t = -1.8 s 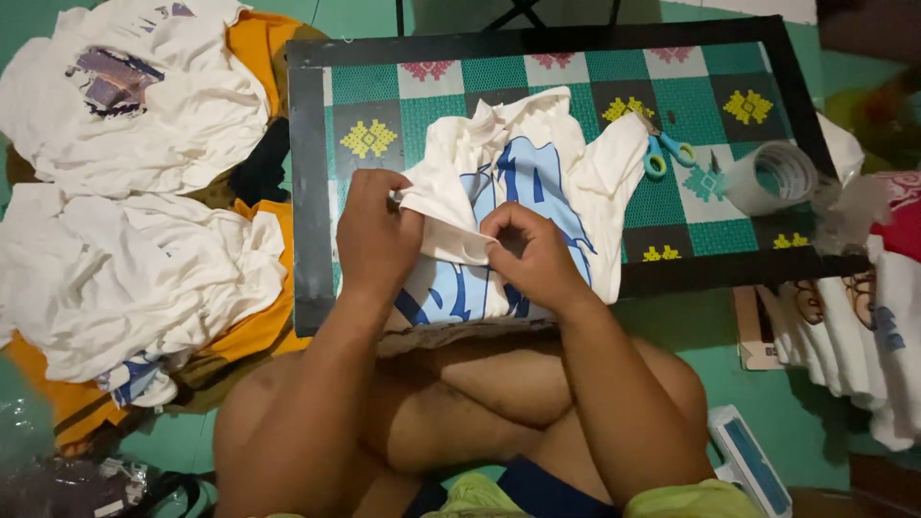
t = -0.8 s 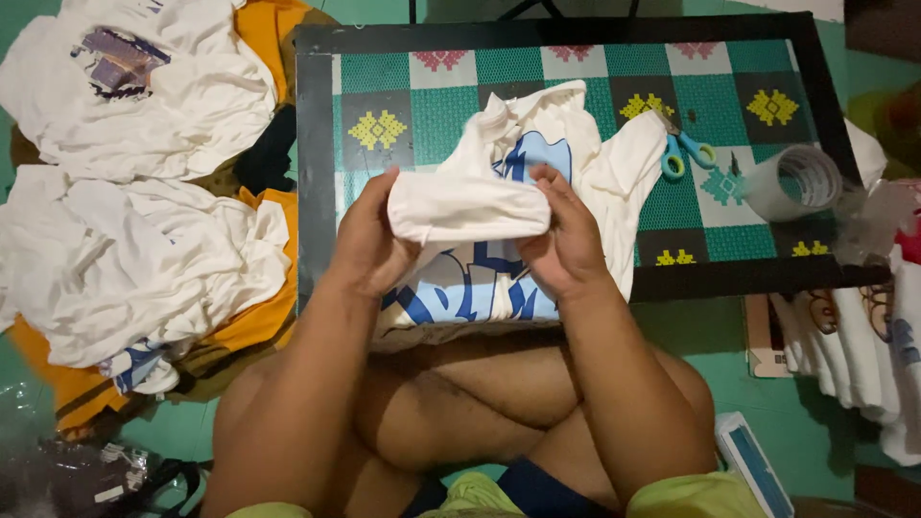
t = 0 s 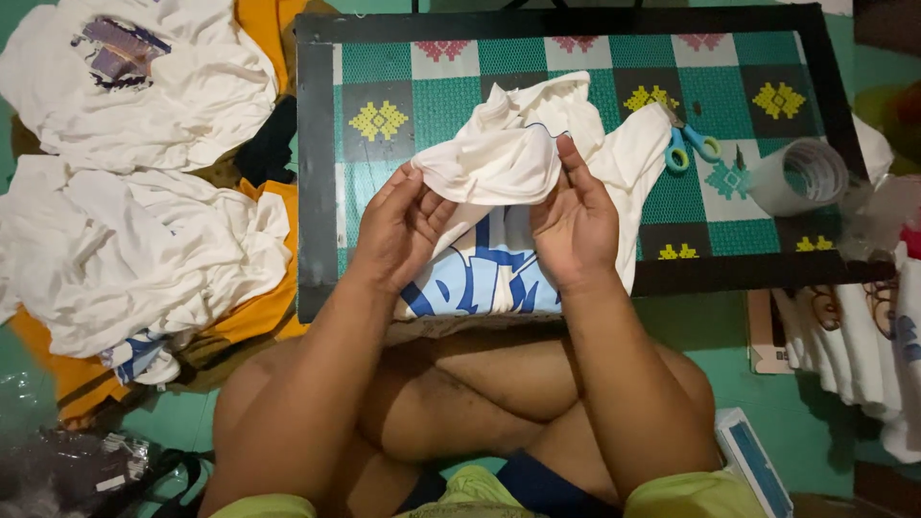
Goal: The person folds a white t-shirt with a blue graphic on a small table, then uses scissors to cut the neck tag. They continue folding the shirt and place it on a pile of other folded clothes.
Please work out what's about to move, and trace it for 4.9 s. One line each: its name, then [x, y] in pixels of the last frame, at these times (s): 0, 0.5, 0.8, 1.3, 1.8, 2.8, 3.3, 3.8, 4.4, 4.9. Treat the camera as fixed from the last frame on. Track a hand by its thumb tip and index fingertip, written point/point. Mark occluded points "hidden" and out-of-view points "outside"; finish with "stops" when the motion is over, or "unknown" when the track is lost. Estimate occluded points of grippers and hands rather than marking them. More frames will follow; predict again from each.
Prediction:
white t-shirt with blue graphic: [511, 209] [513, 209] [507, 208] [491, 204] [468, 199] [467, 199] [466, 200] [464, 204] [469, 208] [469, 210]
left hand: [418, 174]/[430, 163] [415, 189]/[425, 199] [391, 162]/[408, 156] [432, 176]/[420, 143] [474, 179]/[488, 163] [473, 197]/[483, 195] [502, 210]/[455, 185] [470, 196]/[482, 189] [436, 177]/[462, 173] [441, 180]/[458, 174]
right hand: [578, 168]/[563, 140] [581, 169]/[552, 149] [564, 173]/[552, 137] [626, 178]/[643, 175] [496, 232]/[508, 223] [516, 244]/[523, 239] [531, 213]/[527, 229] [572, 206]/[567, 204] [612, 195]/[615, 132] [602, 197]/[610, 145]

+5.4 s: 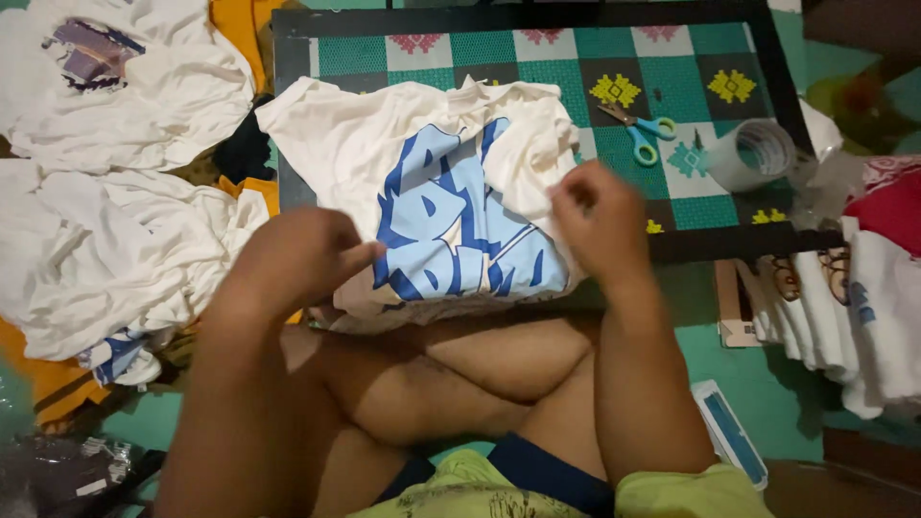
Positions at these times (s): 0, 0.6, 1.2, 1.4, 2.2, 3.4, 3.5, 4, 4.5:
white t-shirt with blue graphic: [446, 199] [441, 208] [445, 197] [447, 190] [434, 191] [425, 198] stops
left hand: [383, 248]/[358, 264] [385, 332]/[376, 331] [394, 147]/[378, 120] [440, 206]/[428, 186] [393, 198]/[404, 198] [400, 202]/[411, 205] [391, 200]/[409, 202] [403, 197]/[424, 185] [404, 208]/[418, 188]
right hand: [551, 192]/[558, 190] [455, 246]/[465, 239] [521, 184]/[507, 178] [501, 193]/[499, 191] [475, 160]/[492, 131] [422, 172]/[418, 186] [427, 173]/[423, 187] [414, 218]/[415, 190] [448, 189]/[447, 188]

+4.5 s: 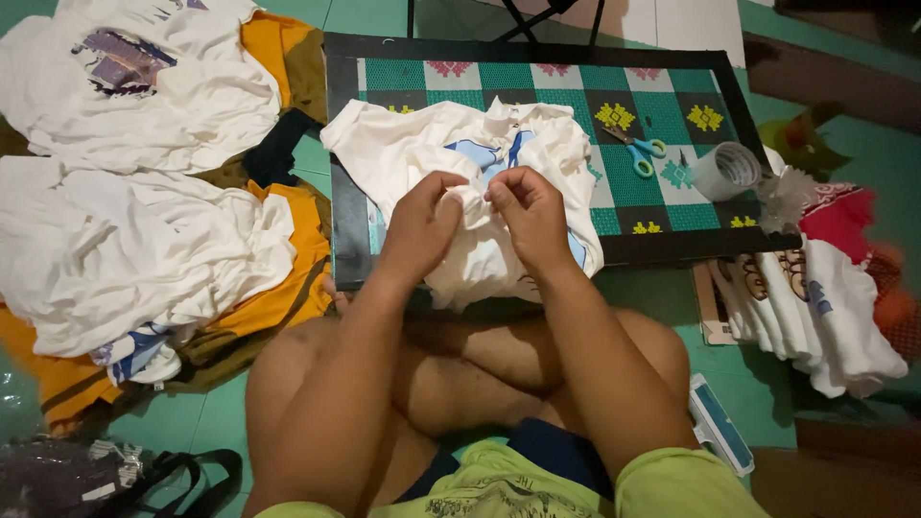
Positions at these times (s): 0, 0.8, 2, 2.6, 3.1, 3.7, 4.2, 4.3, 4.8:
blue-handled scissors: [638, 148] [638, 148] [644, 140] [637, 142] [566, 170] [495, 240] [492, 233] [495, 233] [480, 248]
left hand: [457, 199]/[467, 183] [479, 200]/[476, 199] [460, 197]/[459, 197] [448, 186]/[451, 185] [446, 183]/[449, 182] [456, 185]/[453, 185] stops
right hand: [494, 184]/[492, 184] [538, 165]/[535, 161] [628, 148]/[657, 158] [623, 164]/[652, 160] [547, 198]/[548, 175] [481, 261]/[479, 239] [498, 252]/[476, 224] [509, 257]/[473, 225] [489, 268]/[464, 257]

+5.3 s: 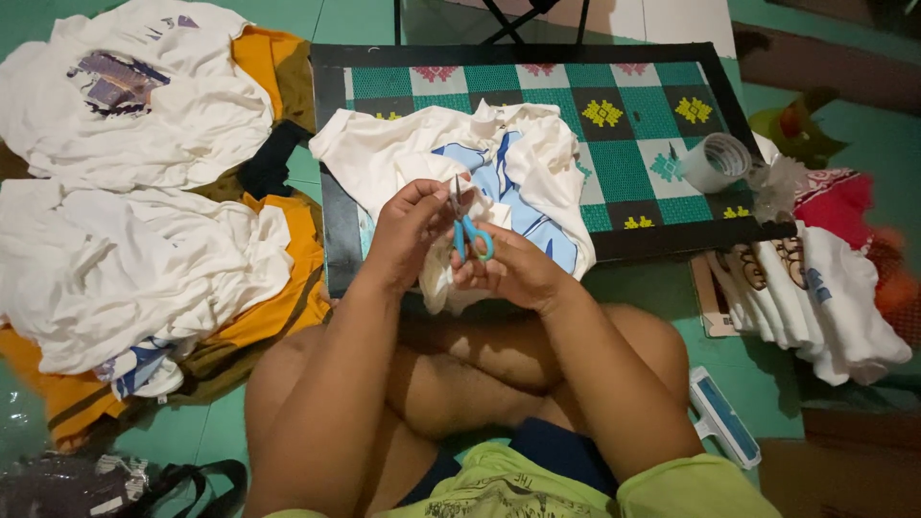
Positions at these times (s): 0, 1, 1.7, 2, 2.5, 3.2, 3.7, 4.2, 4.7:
blue-handled scissors: [465, 227] [614, 167] [628, 179] stops
left hand: [440, 200]/[440, 198] [393, 171]/[391, 186] [427, 192]/[425, 201] [392, 172]/[399, 177] [373, 162]/[384, 167] [391, 169]/[412, 163] [393, 171]/[414, 168] [415, 178]/[437, 182] [411, 181]/[430, 180]
right hand: [477, 240]/[454, 238] [603, 189]/[627, 170] [538, 220]/[536, 207] [507, 209]/[508, 204] [563, 129]/[550, 135] [586, 129]/[578, 134] [528, 163]/[527, 151] [452, 199]/[461, 195] [470, 201]/[469, 194]

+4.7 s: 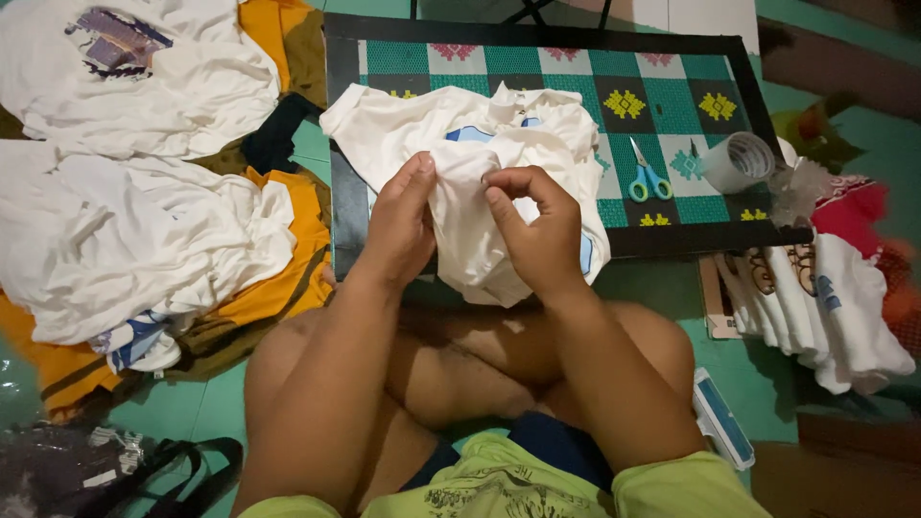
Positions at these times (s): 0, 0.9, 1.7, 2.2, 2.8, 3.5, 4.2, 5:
white t-shirt with blue graphic: [475, 183] [477, 183] [476, 186] [469, 191] [483, 190] [505, 182] [506, 175] [507, 166]
left hand: [427, 164]/[446, 163] [432, 166]/[454, 154] [410, 154]/[429, 148] [330, 142]/[342, 139] [388, 148]/[364, 120] [453, 61]/[458, 70] [422, 70]/[407, 34] [578, 181]/[578, 178]
right hand: [489, 188]/[489, 181] [514, 183]/[513, 183] [529, 185]/[529, 186] [543, 234]/[565, 216] [591, 167]/[584, 161] [605, 202]/[586, 198] [615, 176]/[604, 163] [587, 188]/[581, 183]

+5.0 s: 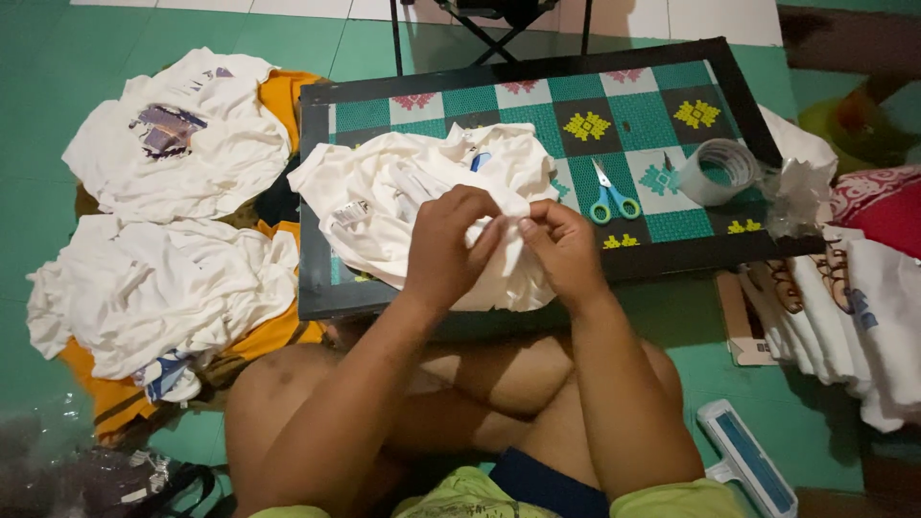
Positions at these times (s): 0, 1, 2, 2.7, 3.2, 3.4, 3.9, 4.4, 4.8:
white t-shirt with blue graphic: [432, 209] [454, 260] [414, 188] [414, 182] [434, 187] [430, 185] [429, 159] [411, 200] [412, 211]
left hand: [498, 217]/[495, 215] [408, 182]/[386, 156] [227, 71]/[224, 69] [174, 17]/[165, 25] [363, 137]/[361, 134] [352, 100]/[348, 100] [338, 49]/[329, 52] [260, 218]/[258, 221] [268, 177]/[266, 186]
right hand: [521, 221]/[516, 216] [517, 156]/[525, 151] [607, 47]/[606, 47] outside/[614, 4] [500, 162]/[517, 150] [522, 118]/[523, 124] [540, 81]/[534, 82] [485, 261]/[484, 258] [516, 181]/[518, 182]

